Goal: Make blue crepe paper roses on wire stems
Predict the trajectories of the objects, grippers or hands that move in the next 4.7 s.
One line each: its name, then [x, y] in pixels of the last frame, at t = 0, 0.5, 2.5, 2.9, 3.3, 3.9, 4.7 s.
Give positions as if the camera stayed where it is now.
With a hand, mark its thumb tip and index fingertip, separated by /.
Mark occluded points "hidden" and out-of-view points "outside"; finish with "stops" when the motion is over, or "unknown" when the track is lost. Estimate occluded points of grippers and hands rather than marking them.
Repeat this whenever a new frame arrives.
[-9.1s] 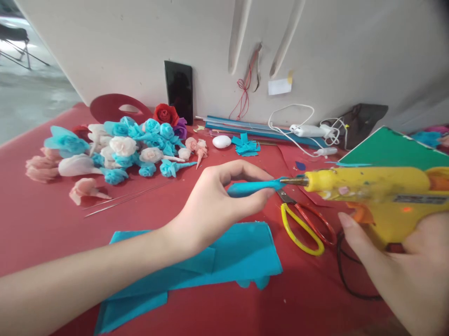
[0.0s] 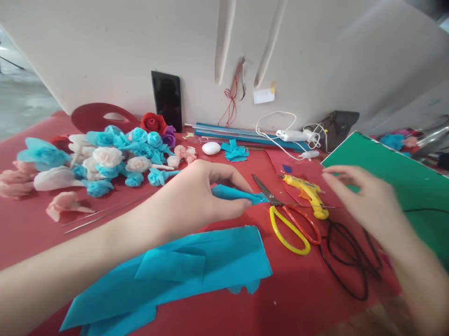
blue crepe paper flower on wire stem: [240, 195] [243, 201] [239, 180] [242, 177] [258, 181] [255, 226] [250, 225]
left hand: [246, 201]/[251, 203] [245, 210]/[260, 207] [250, 180]/[252, 182] [255, 176]/[256, 173] [258, 176]/[260, 165] [262, 187]/[259, 221] [264, 195]/[278, 194]
right hand: [323, 176]/[321, 174] [274, 211]/[268, 195] [295, 208]/[291, 202] [251, 186]/[248, 187] [250, 192]/[240, 185] [252, 220]/[234, 213] [247, 219]/[227, 198]

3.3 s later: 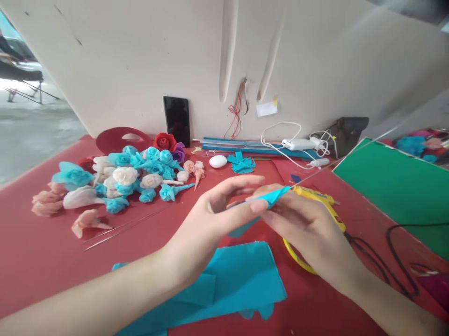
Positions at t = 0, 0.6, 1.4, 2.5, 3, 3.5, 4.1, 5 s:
blue crepe paper flower on wire stem: [265, 200] [265, 248] [260, 246] [268, 249] [268, 252] [265, 252] [269, 251] [266, 248]
left hand: [265, 195]/[267, 184] [270, 207]/[268, 244] [272, 215]/[286, 215] [270, 209]/[286, 215] [270, 213]/[286, 219] [267, 211]/[271, 249] [263, 211]/[284, 212] [265, 216]/[280, 214]
right hand: [258, 210]/[248, 204] [262, 240]/[244, 233] [257, 238]/[236, 216] [264, 222]/[240, 228] [261, 226]/[246, 241] [262, 229]/[247, 245] [261, 224]/[250, 251] [258, 225]/[238, 227]

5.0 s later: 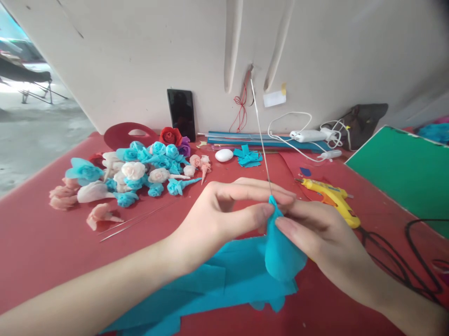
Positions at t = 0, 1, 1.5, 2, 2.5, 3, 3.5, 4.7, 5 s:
blue crepe paper flower on wire stem: [281, 243] [281, 246] [286, 250] [284, 245] [286, 228] [292, 176] [274, 173] [249, 162] [249, 159]
left hand: [280, 209]/[297, 207] [267, 199]/[300, 211] [276, 206]/[295, 208] [278, 200]/[292, 203] [247, 167]/[262, 166] [260, 188]/[247, 185] [259, 195]/[256, 207] [269, 194]/[274, 190] [266, 188]/[272, 191]
right hand: [271, 218]/[249, 220] [264, 218]/[274, 248] [270, 219]/[261, 243] [268, 215]/[254, 228] [266, 206]/[260, 219] [288, 178]/[279, 170] [282, 176]/[280, 165] [277, 200]/[256, 169] [283, 200]/[268, 165]

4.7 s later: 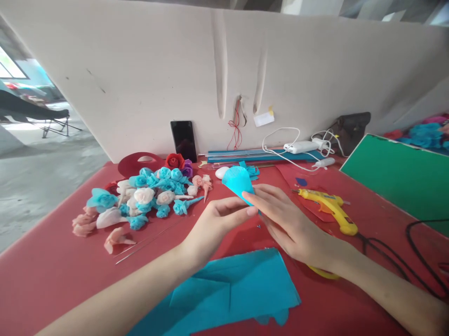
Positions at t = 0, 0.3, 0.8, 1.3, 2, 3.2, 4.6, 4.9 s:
blue crepe paper flower on wire stem: [240, 184] [240, 182] [246, 194] [245, 189] [244, 190] [246, 190] [250, 198] [252, 203]
left hand: [258, 210]/[264, 206] [256, 205]/[261, 207] [262, 214]/[265, 227] [260, 214]/[262, 238] [259, 210]/[253, 228] [246, 205]/[237, 176] [247, 208]/[249, 215] [248, 209]/[250, 215]
right hand: [268, 215]/[244, 192] [273, 214]/[251, 189] [263, 216]/[247, 217] [260, 213]/[263, 242] [257, 214]/[253, 234] [259, 206]/[262, 221] [254, 214]/[249, 212] [260, 211]/[259, 199]

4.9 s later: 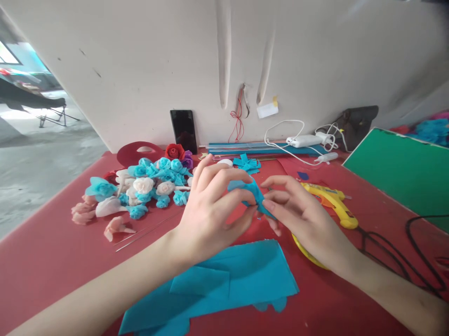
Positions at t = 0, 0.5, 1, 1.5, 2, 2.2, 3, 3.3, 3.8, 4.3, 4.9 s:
left hand: [250, 199]/[253, 205] [251, 200]/[253, 205] [249, 199]/[249, 202] [241, 192]/[245, 195] [240, 191]/[243, 196] [242, 191]/[244, 197] [240, 188]/[238, 189] stops
right hand: [262, 201]/[261, 189] [258, 211]/[253, 197] [262, 208]/[256, 203] [268, 203]/[262, 197] [268, 199]/[264, 195] [266, 198]/[263, 194] [268, 195]/[263, 191] [266, 195]/[262, 192] [266, 194]/[261, 192] [264, 198]/[257, 195] [263, 196]/[255, 198]

